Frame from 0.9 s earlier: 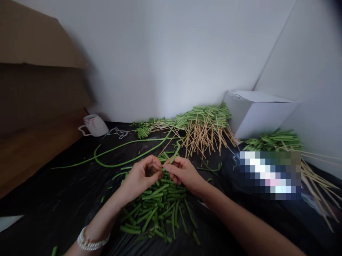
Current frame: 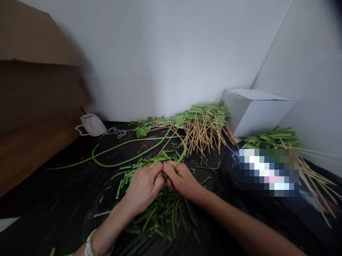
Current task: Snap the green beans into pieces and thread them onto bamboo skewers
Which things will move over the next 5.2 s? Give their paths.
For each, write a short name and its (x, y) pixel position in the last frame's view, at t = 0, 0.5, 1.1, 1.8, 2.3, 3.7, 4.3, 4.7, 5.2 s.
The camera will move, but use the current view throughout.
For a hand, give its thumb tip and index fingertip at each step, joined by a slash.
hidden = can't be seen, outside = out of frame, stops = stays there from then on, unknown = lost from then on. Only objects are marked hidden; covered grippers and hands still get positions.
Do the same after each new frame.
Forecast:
thin long green bean: (184, 151) (186, 153) (201, 182) (195, 172) (181, 152) (196, 157) (195, 154) stops
left hand: (160, 172)/(160, 181) (159, 174)/(155, 181) (162, 167)/(161, 178) (167, 172)/(167, 165) (163, 167)/(163, 174) (167, 174)/(169, 178) (164, 168)/(163, 166) (164, 170)/(167, 164) (148, 155)/(150, 159)
right hand: (163, 164)/(167, 180) (162, 168)/(168, 187) (165, 172)/(163, 178) (160, 178)/(162, 184) (161, 171)/(166, 174) (167, 164)/(175, 179) (172, 155)/(177, 171) (169, 159)/(176, 175) (163, 168)/(170, 184)

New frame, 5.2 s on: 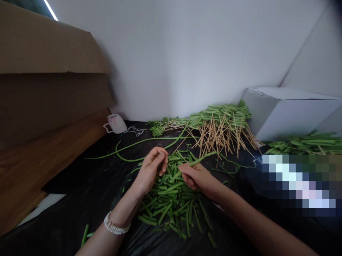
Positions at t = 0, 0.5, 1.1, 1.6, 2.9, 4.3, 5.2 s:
thin long green bean: (211, 154) (196, 150) (196, 153) (204, 155) (200, 153) (216, 175) (194, 154)
handful of snapped bean pieces: hidden hidden hidden (171, 164) (168, 168) (163, 162) (165, 172)
left hand: (166, 152)/(167, 156) (181, 173)/(181, 183) (186, 180)/(183, 181) (179, 162)/(178, 165) (181, 171)/(178, 175) (175, 159)/(175, 162) (175, 160)/(175, 171)
right hand: (179, 165)/(186, 181) (187, 155)/(194, 165) (181, 161)/(183, 166) (184, 160)/(189, 163) (187, 157)/(189, 160) (179, 165)/(177, 164) (185, 159)/(185, 161)

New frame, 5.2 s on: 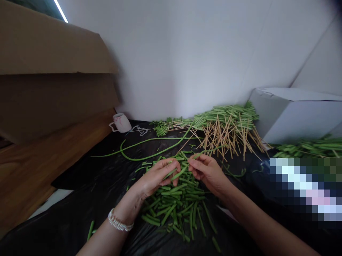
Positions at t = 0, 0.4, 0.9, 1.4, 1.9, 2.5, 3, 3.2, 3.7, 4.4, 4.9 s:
thin long green bean: (199, 155) (210, 158) (203, 162) (199, 154) hidden hidden hidden hidden hidden hidden hidden
thick long green bean: (156, 154) (156, 154) (156, 154) (156, 154) (156, 155) (165, 145) (160, 152) (155, 148) (181, 121) (212, 137) (212, 140)
handful of snapped bean pieces: (169, 173) (169, 165) (162, 164) (158, 155) (151, 153) (144, 152) (131, 151) (124, 151) (140, 149) (170, 167) (171, 169)
left hand: (180, 161)/(180, 172) (185, 167)/(180, 170) (168, 154)/(167, 158) (169, 152)/(168, 156) (149, 157)/(148, 154) (146, 147)/(147, 143) unknown
right hand: (189, 160)/(190, 162) (186, 164)/(188, 166) (177, 176)/(179, 179) (185, 162)/(188, 173) (200, 148)/(197, 150) (198, 155)/(201, 135) (199, 153)/(195, 147) (200, 153)/(196, 152) (204, 145)/(205, 148) (202, 148)/(202, 150) (195, 154)/(195, 154)

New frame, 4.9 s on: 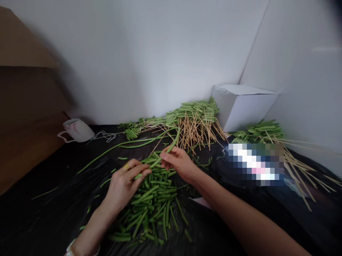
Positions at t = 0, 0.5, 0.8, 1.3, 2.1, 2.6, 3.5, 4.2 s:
thick long green bean: (176, 139) (176, 141) (173, 143) (172, 145) (175, 151) (176, 148) (171, 149) (172, 157)
handful of snapped bean pieces: (137, 176) (136, 176) (129, 174) (134, 178) (125, 171) (123, 179) (135, 178) (128, 175)
left hand: (148, 172)/(150, 167) (149, 171)/(150, 170) (147, 170)/(147, 172) (151, 178)/(151, 180) (139, 167)/(142, 172) (128, 161)/(128, 175) (154, 180)/(152, 182) (129, 159)/(130, 161)
right hand: (160, 155)/(162, 156) (162, 152)/(162, 158) (161, 155)/(162, 159) (159, 157)/(161, 158) (150, 169)/(150, 168) (155, 162)/(158, 168) (159, 157)/(160, 162) (144, 179)/(143, 180)

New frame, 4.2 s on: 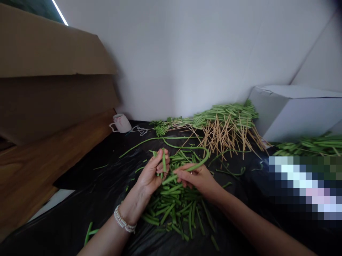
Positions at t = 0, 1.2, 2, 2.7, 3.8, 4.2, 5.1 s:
thick long green bean: (206, 156) (204, 150) (209, 154) (204, 153) (205, 152) (205, 151) (200, 151)
left hand: (164, 151)/(165, 153) (176, 160)/(174, 163) (172, 158)/(171, 162) (174, 157)/(177, 166) (176, 158)/(173, 160) (173, 158)/(171, 161) (175, 158)/(174, 161)
right hand: (178, 171)/(175, 172) (189, 158)/(189, 160) (188, 159)/(189, 164) (185, 163)/(188, 169) (185, 164)/(184, 162) (182, 168)/(180, 163) (182, 167)/(179, 165)

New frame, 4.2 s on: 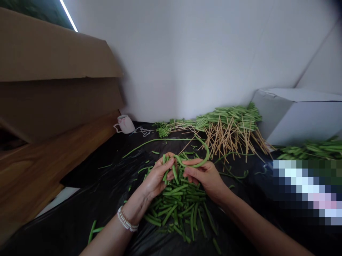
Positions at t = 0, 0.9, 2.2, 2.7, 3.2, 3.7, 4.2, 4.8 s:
thick long green bean: (207, 153) (203, 153) (198, 157) (226, 160) (225, 173) (225, 164) (223, 173) (217, 165)
handful of snapped bean pieces: (169, 169) (169, 166) (175, 175) (169, 175) (161, 168) (169, 180) (167, 170) (169, 179)
left hand: (176, 159)/(174, 162) (178, 159)/(177, 162) (188, 181)/(186, 182) (182, 166)/(178, 167) (167, 151)/(166, 160) (185, 177)/(179, 179) (173, 154)/(170, 163) (184, 177)/(181, 178)
right hand: (185, 169)/(182, 164) (185, 168)/(182, 166) (194, 157)/(195, 162) (196, 156)/(195, 159) (182, 173)/(178, 173) (191, 161)/(194, 166) (185, 168)/(180, 166) (188, 165)/(190, 170)

